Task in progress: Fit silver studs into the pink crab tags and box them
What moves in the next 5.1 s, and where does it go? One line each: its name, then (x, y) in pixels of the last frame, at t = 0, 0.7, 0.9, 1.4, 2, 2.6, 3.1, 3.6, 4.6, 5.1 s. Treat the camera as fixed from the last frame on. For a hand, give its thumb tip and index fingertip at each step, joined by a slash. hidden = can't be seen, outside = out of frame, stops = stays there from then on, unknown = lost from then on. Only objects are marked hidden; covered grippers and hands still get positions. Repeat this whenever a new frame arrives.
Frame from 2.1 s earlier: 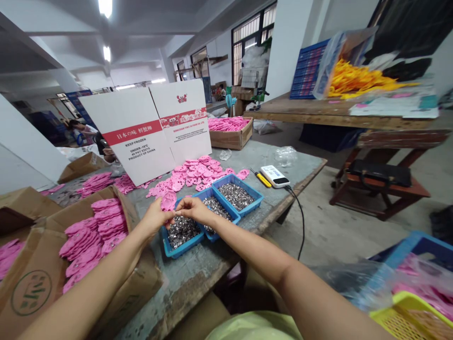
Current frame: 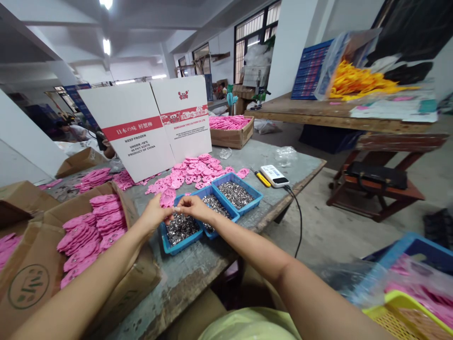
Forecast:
left hand: (181, 210)/(171, 201) (181, 210)/(170, 201) (180, 210)/(170, 201) (180, 209)/(169, 200) (172, 193)/(168, 193) (179, 209)/(173, 180) (180, 211)/(172, 187) (181, 212)/(173, 188) (177, 205)/(175, 184) (176, 208)/(173, 185)
right hand: (168, 213)/(180, 210) (169, 212)/(179, 211) (169, 212)/(180, 211) (169, 209)/(179, 209) (177, 197)/(183, 198) (179, 198)/(187, 205) (176, 197)/(182, 205) (177, 196)/(184, 205) (178, 198)/(184, 199) (209, 193)/(211, 193)

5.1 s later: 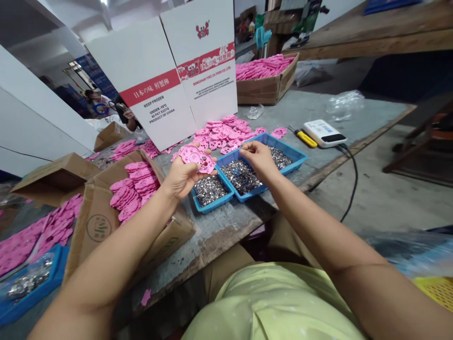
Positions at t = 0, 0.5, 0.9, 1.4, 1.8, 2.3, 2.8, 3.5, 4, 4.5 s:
pink crab tag: (196, 159) (199, 160) (206, 170) (205, 171) (201, 171) (201, 170) (202, 170) (198, 163) (197, 163) (203, 165)
small silver stud: hidden hidden (235, 164) (217, 169) (214, 170) (215, 171) hidden hidden hidden hidden
left hand: (206, 167)/(199, 144) (207, 168)/(202, 152) (211, 174)/(213, 166) (218, 175)/(216, 167) (216, 174)/(213, 167) (217, 174)/(212, 167) (220, 174)/(212, 168) (215, 173)/(207, 166) (215, 172)/(205, 168) (217, 176)/(211, 165)
right hand: (238, 153)/(240, 153) (239, 175)/(236, 177) (232, 166)/(237, 167) (216, 168)/(223, 171) (214, 168)/(214, 173) (215, 170)/(212, 173) (218, 167)/(220, 174) (213, 169)/(223, 175) (207, 167)/(216, 173) (213, 161)/(222, 167)

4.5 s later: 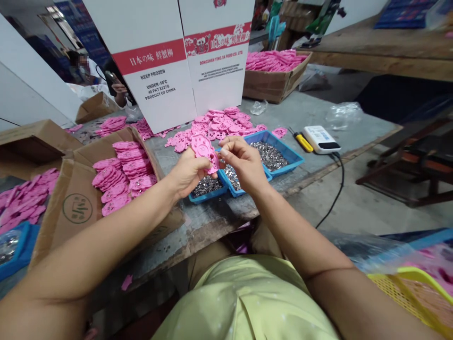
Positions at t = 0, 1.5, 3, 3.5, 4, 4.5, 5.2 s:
pink crab tag: (205, 153) (218, 155) (206, 154) (206, 154) (207, 156) (204, 156) (202, 148)
small silver stud: hidden hidden hidden (262, 143) (222, 147) (210, 160) hidden
left hand: (218, 167)/(213, 154) (230, 171)/(225, 154) (215, 157)/(210, 150) (214, 160)/(210, 151) (218, 163)/(212, 154) (217, 167)/(209, 157) (210, 148)/(205, 145)
right hand: (216, 150)/(223, 158) (221, 157)/(225, 157) (262, 156)/(259, 157) (261, 146)/(260, 145) (224, 157)/(222, 151) (221, 162)/(208, 161) (214, 151)/(219, 157)

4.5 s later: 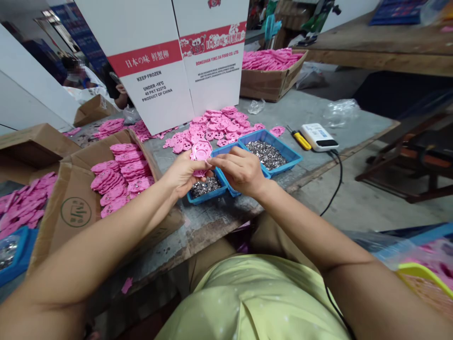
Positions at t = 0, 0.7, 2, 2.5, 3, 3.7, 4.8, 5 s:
pink crab tag: (201, 157) (199, 149) (206, 152) (201, 150) (196, 156) (193, 154) (192, 148) (191, 148)
left hand: (214, 168)/(207, 158) (207, 148)/(202, 145) (204, 145)/(211, 142) (213, 159)/(205, 149) (212, 159)/(202, 148) (207, 158)/(200, 150) (218, 160)/(196, 143) (219, 159)/(195, 143)
right hand: (218, 162)/(205, 162) (211, 152)/(216, 157) (233, 135)/(233, 136) (261, 154)/(261, 154) (263, 149)/(259, 152) (264, 143)/(259, 145) (201, 158)/(209, 157) (198, 157)/(208, 157)

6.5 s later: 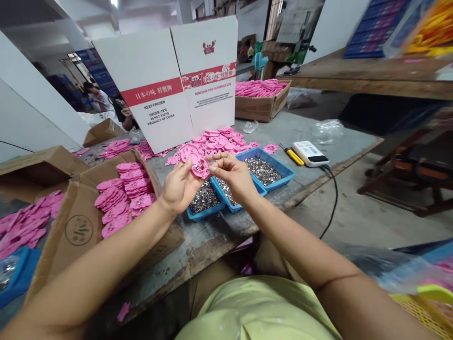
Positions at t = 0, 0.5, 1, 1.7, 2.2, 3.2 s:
pink crab tag: (195, 161) (194, 162) (195, 163) (193, 166) (159, 150) hidden
left hand: (198, 158)/(203, 147) (204, 168)/(200, 140) (205, 169)/(199, 139) (201, 172)/(199, 149) (175, 154)/(168, 142) unknown
right hand: (207, 167)/(214, 173) (208, 167)/(214, 173) (208, 167)/(214, 173) (213, 170)/(217, 169) (213, 199)/(215, 201) (213, 200)/(216, 203)

